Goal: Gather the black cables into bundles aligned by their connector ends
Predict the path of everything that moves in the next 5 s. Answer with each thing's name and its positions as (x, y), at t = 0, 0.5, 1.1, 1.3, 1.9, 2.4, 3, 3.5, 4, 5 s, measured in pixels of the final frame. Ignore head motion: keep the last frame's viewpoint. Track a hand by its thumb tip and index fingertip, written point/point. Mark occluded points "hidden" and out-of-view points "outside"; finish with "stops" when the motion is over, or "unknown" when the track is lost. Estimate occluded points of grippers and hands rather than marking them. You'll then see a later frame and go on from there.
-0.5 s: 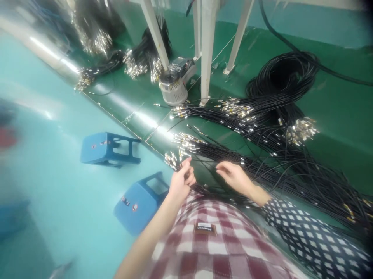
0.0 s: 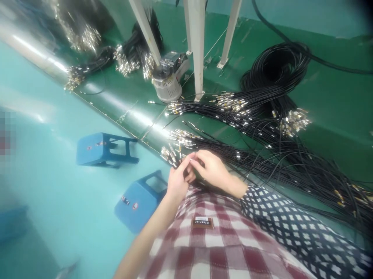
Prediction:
bundle of black cables with metal connectors: (175, 163) (174, 163) (170, 169) (176, 162) (170, 161) (178, 161) (179, 161) (169, 163) (174, 157) (190, 171)
single black cable with metal connector: hidden hidden hidden hidden hidden hidden hidden (216, 153) (229, 170) (229, 179)
left hand: (190, 158)/(194, 156) (187, 158)/(192, 155) (178, 161)/(180, 173) (189, 158)/(192, 164) (182, 155)/(184, 165) (195, 158)/(192, 164) (193, 158)/(197, 159) (180, 155)/(180, 174) (188, 150)/(192, 149) (215, 170)/(212, 170)
right hand: (195, 164)/(197, 167) (201, 171)/(202, 179) (204, 160)/(205, 162) (204, 169)/(206, 172) (211, 156)/(212, 157) (205, 164)/(204, 164) (195, 166)/(197, 173) (215, 152)/(214, 157) (230, 172)/(230, 179) (229, 183)/(226, 183)

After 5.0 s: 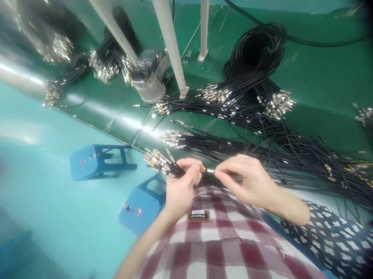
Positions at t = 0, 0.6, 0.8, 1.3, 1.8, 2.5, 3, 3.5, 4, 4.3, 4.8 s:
bundle of black cables with metal connectors: (174, 170) (190, 170) (193, 164) (196, 165) (193, 170) (196, 174) (195, 166) (182, 161) (168, 160) (162, 167) (158, 173)
single black cable with metal connector: (214, 171) (225, 174) (223, 172) (227, 175) (229, 173) (225, 174) (220, 172) (225, 162) hidden hidden hidden
left hand: (198, 164)/(197, 165) (221, 173)/(216, 171) (222, 172)/(217, 159) (221, 165)/(218, 153) (218, 169)/(216, 175) (220, 171)/(216, 182) (220, 167)/(213, 177) (208, 161)/(202, 159) (187, 154)/(189, 148) (174, 158)/(184, 165) (163, 163)/(170, 176)
right hand: (215, 175)/(213, 175) (234, 175)/(226, 172) (234, 176)/(225, 171) (229, 177)/(226, 179) (233, 176)/(230, 178) (229, 175)/(230, 184) (224, 174)/(224, 180) (227, 166)/(227, 166) (208, 159)/(210, 168) (202, 169)/(206, 174) (202, 143)/(204, 145)

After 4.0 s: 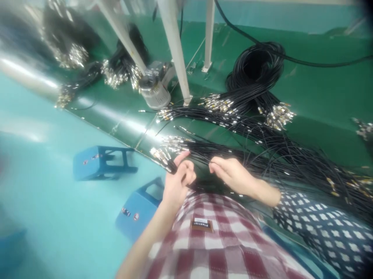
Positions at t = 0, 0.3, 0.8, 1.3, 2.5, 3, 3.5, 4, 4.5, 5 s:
bundle of black cables with metal connectors: (170, 166) (164, 172) (159, 178) (168, 163) (168, 170) (166, 168) (172, 166) (170, 171) (169, 168) (163, 171)
left hand: (188, 161)/(190, 155) (176, 164)/(184, 171) (164, 168)/(170, 181) (184, 157)/(185, 153) (180, 162)/(185, 172) (176, 160)/(177, 176) (192, 161)/(190, 162) (190, 167)/(190, 165) (185, 164)/(188, 167) (175, 163)/(176, 175)
right hand: (208, 167)/(210, 175) (202, 176)/(206, 181) (204, 150)/(205, 152) (218, 170)/(220, 173) (197, 159)/(198, 163) (202, 150)/(203, 151) (209, 173)/(211, 171) (220, 171)/(218, 169) (196, 170)/(197, 177) (204, 150)/(204, 152)

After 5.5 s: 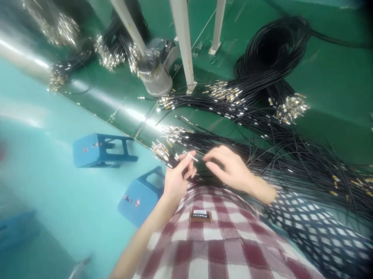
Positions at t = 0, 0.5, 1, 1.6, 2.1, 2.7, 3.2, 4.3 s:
bundle of black cables with metal connectors: (171, 160) (170, 160) (170, 162) (163, 160) (166, 160) (167, 162) (163, 165) (165, 167)
left hand: (191, 156)/(194, 154) (188, 154)/(191, 151) (183, 156)/(189, 164) (175, 156)/(177, 167) (181, 154)/(182, 149) (184, 158)/(186, 158) (180, 158)/(178, 165) (179, 158)/(186, 154)
right hand: (208, 166)/(207, 166) (218, 170)/(216, 166) (192, 162)/(196, 169) (213, 150)/(215, 154) (231, 172)/(230, 175) (247, 194)/(242, 195) (255, 191)/(251, 191) (240, 198)/(241, 202)

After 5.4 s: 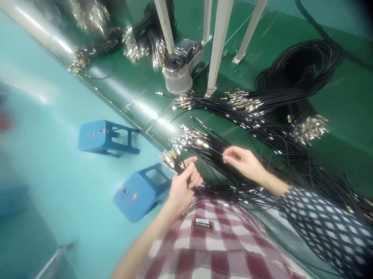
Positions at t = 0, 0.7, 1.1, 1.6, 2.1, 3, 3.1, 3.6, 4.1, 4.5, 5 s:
bundle of black cables with metal connectors: (178, 167) (185, 168) (191, 170) (195, 170) (198, 174) (201, 172) (201, 171) (201, 173) (196, 170) (193, 165) (196, 170)
single black cable with metal connector: (224, 156) (233, 181) (224, 178) (229, 179) (231, 185) (237, 187) (230, 181) (229, 182) (220, 175) stops
left hand: (193, 163)/(196, 163) (205, 165)/(206, 166) (216, 170)/(215, 171) (224, 179)/(219, 170) (226, 184)/(222, 180) (223, 177)/(216, 176) (224, 176)/(216, 176) (226, 180)/(219, 175) (219, 169)/(212, 169) (212, 164)/(215, 163) (220, 170)/(215, 175)
right hand: (223, 156)/(224, 157) (235, 184)/(235, 186) (225, 179)/(221, 192) (232, 182)/(223, 194) (232, 186)/(231, 201) (240, 190)/(233, 192) (239, 183)/(229, 193) (232, 185)/(228, 199) (221, 179)/(217, 188) (222, 177)/(222, 190) (221, 178)/(221, 185)

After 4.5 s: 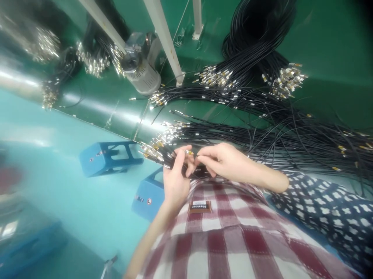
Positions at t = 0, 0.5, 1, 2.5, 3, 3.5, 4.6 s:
single black cable with metal connector: (197, 157) (196, 159) (202, 160) (228, 159) (231, 159) (220, 161) (198, 158)
left hand: (184, 151)/(189, 149) (193, 154)/(192, 160) (193, 153)/(190, 158) (189, 152)/(188, 155) (187, 150)/(185, 155) (187, 149)/(184, 154) (191, 153)/(191, 161)
right hand: (199, 160)/(203, 172) (194, 161)/(199, 167) (220, 155)/(215, 161) (230, 161)/(232, 163) (235, 161)/(235, 161) (222, 162)/(223, 168) (196, 158)/(203, 168)

